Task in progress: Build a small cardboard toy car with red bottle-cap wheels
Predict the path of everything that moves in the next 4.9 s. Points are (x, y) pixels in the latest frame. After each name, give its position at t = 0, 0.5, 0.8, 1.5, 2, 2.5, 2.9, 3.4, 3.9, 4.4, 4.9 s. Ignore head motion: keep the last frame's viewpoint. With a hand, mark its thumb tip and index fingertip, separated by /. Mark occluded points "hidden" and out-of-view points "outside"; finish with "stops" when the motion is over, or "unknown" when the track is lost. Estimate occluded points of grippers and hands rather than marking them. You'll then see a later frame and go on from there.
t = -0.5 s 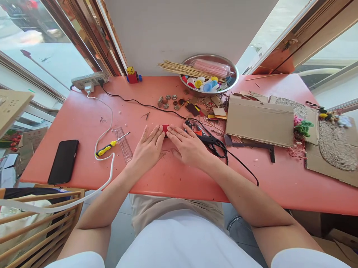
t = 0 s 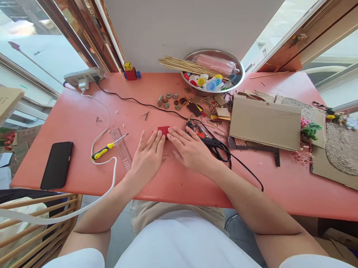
red cardboard toy car: (164, 132) (163, 131) (161, 131) (162, 131) (163, 131) (162, 128) (172, 139) (168, 137) (158, 126) (159, 122) (158, 122)
left hand: (160, 152)/(165, 135) (160, 151)/(165, 136) (159, 152)/(166, 134) (160, 151)/(163, 135) (157, 142)/(160, 131) (164, 134)/(162, 117) (171, 139)/(170, 130) (172, 145)/(165, 134) (159, 129)/(157, 123) (156, 127)/(158, 116) (146, 127)/(147, 120)
right hand: (172, 148)/(163, 135) (168, 148)/(162, 132) (164, 147)/(159, 129) (165, 151)/(160, 133) (166, 147)/(166, 122) (171, 143)/(165, 118) (170, 144)/(167, 116) (166, 145)/(170, 123) (171, 142)/(172, 123) (172, 141)/(167, 127) (170, 128)/(166, 119)

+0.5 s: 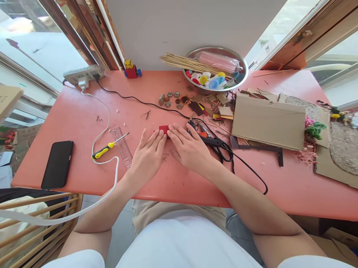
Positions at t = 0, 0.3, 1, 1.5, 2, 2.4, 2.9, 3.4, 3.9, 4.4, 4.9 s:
red cardboard toy car: (164, 130) (162, 130) (163, 130) (163, 130) (163, 127) (174, 138) (170, 136) (159, 125) (160, 121) stops
left hand: (161, 151)/(166, 135) (160, 151)/(167, 134) (161, 150)/(164, 135) (158, 141)/(161, 130) (165, 133)/(163, 116) (173, 138)/(171, 129) (173, 145)/(166, 133) (160, 129)/(158, 122) (157, 126)/(158, 115) (147, 127)/(148, 119) (149, 127)/(149, 122)
right hand: (169, 147)/(163, 132) (165, 147)/(160, 128) (166, 151)/(160, 132) (167, 146)/(167, 120) (172, 142)/(166, 117) (171, 143)/(169, 115) (167, 144)/(171, 122) (172, 141)/(173, 122) (173, 140)/(168, 126) (171, 127)/(167, 118) (172, 120)/(167, 120)

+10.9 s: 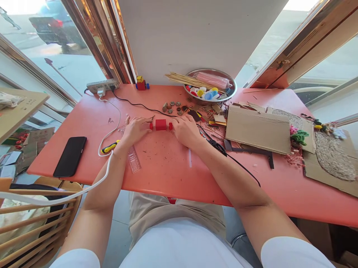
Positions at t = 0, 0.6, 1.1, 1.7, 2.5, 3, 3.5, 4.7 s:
cardboard sheet with one red side: (258, 129) (258, 129) (258, 129) (258, 129) (258, 129) (258, 129) (258, 129) (279, 132)
left hand: (148, 129)/(152, 121) (147, 128)/(151, 124) (148, 128)/(151, 125) (149, 128)/(151, 125) (148, 128)/(152, 125) (147, 124)/(148, 119) (147, 117)/(147, 126) (144, 115)/(142, 126)
right hand: (174, 126)/(170, 124) (174, 124)/(168, 126) (173, 124)/(168, 125) (174, 124)/(169, 124) (174, 124)/(168, 124) (170, 126)/(165, 122) (202, 138)/(198, 144) (239, 121)/(229, 119)

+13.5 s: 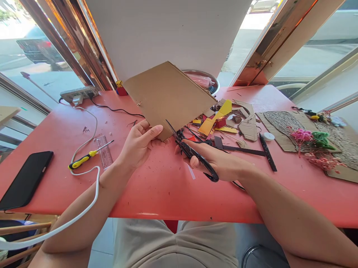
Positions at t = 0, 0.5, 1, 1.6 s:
cardboard sheet with one red side: (168, 99) (166, 92) (161, 88) (157, 82)
right hand: (185, 158)/(182, 159) (183, 158)/(183, 160) (171, 156)/(188, 158) (165, 158)/(189, 158)

